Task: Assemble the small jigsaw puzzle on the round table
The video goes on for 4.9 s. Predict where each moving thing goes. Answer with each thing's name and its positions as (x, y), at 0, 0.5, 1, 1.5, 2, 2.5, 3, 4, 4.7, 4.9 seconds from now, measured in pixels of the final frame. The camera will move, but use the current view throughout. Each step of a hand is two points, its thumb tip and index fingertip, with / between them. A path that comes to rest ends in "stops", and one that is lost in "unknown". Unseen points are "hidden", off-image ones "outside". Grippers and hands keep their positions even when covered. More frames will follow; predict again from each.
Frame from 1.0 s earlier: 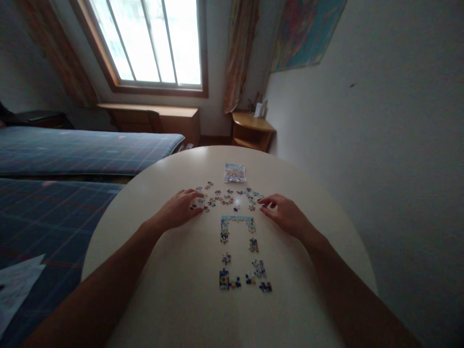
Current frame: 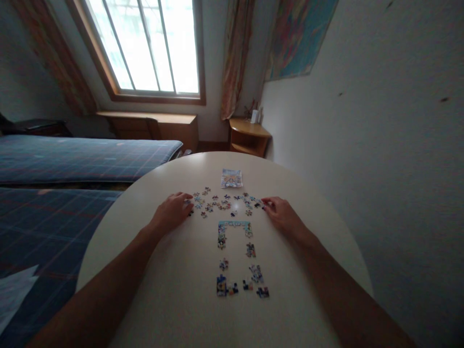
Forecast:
pale blue puzzle piece: hidden hidden hidden hidden (215, 198) (217, 199) (242, 210) (260, 280) stops
left hand: (191, 204)/(192, 200) (184, 201)/(188, 195) (183, 202)/(186, 197) (207, 202)/(208, 200) (215, 197)/(213, 197) (217, 198)/(214, 198) (237, 212)/(239, 213) outside/(267, 321) outside/(264, 326) outside/(263, 326)
right hand: (265, 206)/(260, 202) (265, 206)/(259, 201) (264, 206)/(259, 201) (264, 207)/(258, 201) (263, 207)/(258, 201) (263, 207)/(258, 202) (246, 218)/(240, 211) (264, 280)/(261, 277) (261, 285)/(258, 283) (261, 287)/(257, 283)

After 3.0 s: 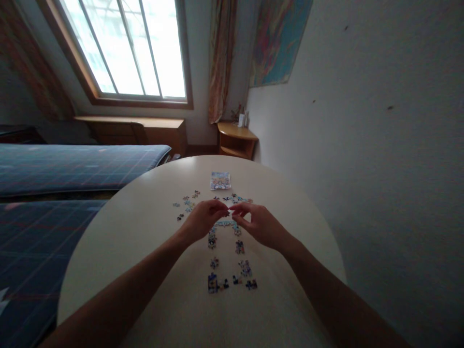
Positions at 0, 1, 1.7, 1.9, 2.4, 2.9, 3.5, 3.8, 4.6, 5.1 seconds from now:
pale blue puzzle piece: (230, 210) (249, 274) stops
left hand: (226, 212)/(227, 213) outside/(256, 311) outside/(253, 316) outside/(252, 316) outside/(256, 311) outside/(256, 307) outside/(258, 313) outside/(258, 312) outside/(256, 311) outside/(260, 311)
right hand: (234, 217)/(228, 210) (252, 273)/(249, 271) (250, 279)/(247, 277) (250, 281)/(246, 278) (253, 281)/(248, 266) (255, 270)/(248, 271) (253, 276)/(248, 273) (248, 273)/(248, 273) (252, 276)/(245, 276) (250, 262)/(246, 262)

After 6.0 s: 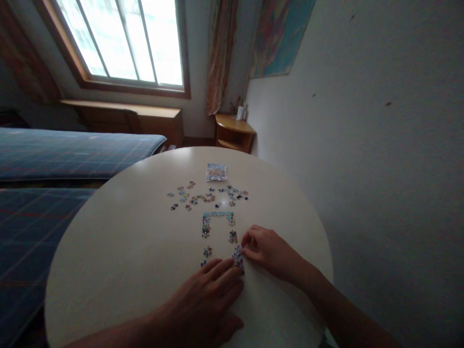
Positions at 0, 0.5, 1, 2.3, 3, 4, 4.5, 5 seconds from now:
pale blue puzzle piece: (239, 258) (238, 260) (238, 260) (239, 259) (239, 259) (249, 223) stops
left hand: (241, 325)/(246, 289) (240, 321)/(243, 293) (239, 313)/(244, 295) (242, 329)/(246, 292) (240, 326)/(245, 294) (234, 313)/(248, 282) stops
right hand: (246, 251)/(243, 249) (247, 249)/(244, 250) (247, 246)/(240, 245) (245, 263)/(241, 259) (244, 261)/(243, 260) (245, 246)/(243, 244) (244, 254)/(239, 254) (245, 257)/(239, 259)

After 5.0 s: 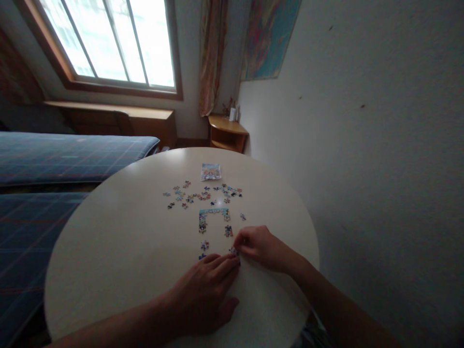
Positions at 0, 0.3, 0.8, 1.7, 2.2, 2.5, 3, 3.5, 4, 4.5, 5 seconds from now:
pale blue puzzle piece: (243, 217) (243, 217) (244, 217) (234, 241) (232, 242) (232, 242) (232, 242) (233, 241) (233, 238) stops
right hand: (240, 248)/(235, 251) (239, 251)/(235, 253) (243, 221)/(242, 215) (233, 242)/(231, 241) (233, 242)/(229, 245) (234, 243)/(229, 244) (236, 243)/(228, 244) (238, 239)/(229, 247) (232, 237)/(226, 237) stops

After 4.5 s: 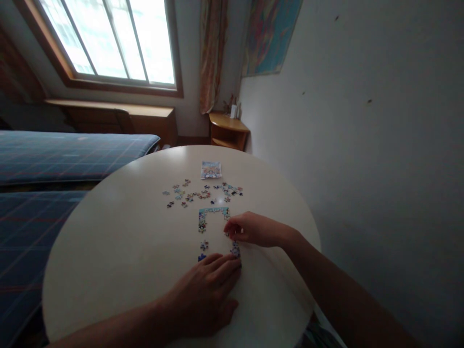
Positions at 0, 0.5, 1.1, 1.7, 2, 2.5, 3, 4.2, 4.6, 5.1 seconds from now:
pale blue puzzle piece: (232, 236) (232, 235) (231, 235) (235, 240) (242, 222) (244, 215) stops
left hand: (232, 300)/(246, 274) (232, 300)/(246, 273) (233, 299)/(247, 274) (232, 300)/(246, 274) (232, 299)/(245, 273) (225, 279)/(234, 271) (216, 267)/(219, 268) (217, 266)/(228, 264) (216, 268)/(217, 270) (217, 265)/(216, 269)
right hand: (234, 238)/(225, 236) (234, 235)/(224, 235) (238, 239)/(225, 235) (241, 244)/(226, 231) (245, 221)/(237, 210) (242, 220)/(237, 217) (233, 263)/(229, 237) (234, 192)/(233, 189) (245, 193)/(239, 191) (246, 194)/(243, 194)

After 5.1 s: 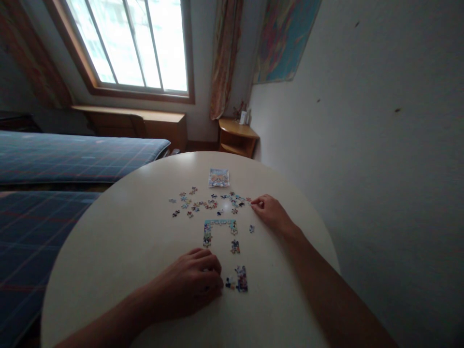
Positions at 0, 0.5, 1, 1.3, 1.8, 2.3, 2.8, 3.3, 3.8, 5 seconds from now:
blue multicolored puzzle piece: (232, 193) (232, 193) (232, 193) (232, 193) (232, 193) (232, 193) (232, 193) (233, 193) (231, 193) (240, 258)
left hand: (221, 287)/(220, 292) (221, 215)/(221, 214) (217, 210)/(220, 208) (216, 211)/(218, 208) (215, 210)/(217, 208) (216, 209)/(218, 210) (215, 206)/(217, 207) (213, 206)/(216, 206) (214, 207)/(217, 207) (236, 328)/(247, 306)
right hand: (254, 205)/(252, 205) (255, 206)/(253, 204) (254, 209)/(252, 206) (256, 211)/(255, 205) (255, 209)/(254, 206) (248, 201)/(246, 200) (247, 202)/(245, 199) (232, 195)/(234, 191) (232, 196)/(232, 192) (238, 258)/(236, 256)

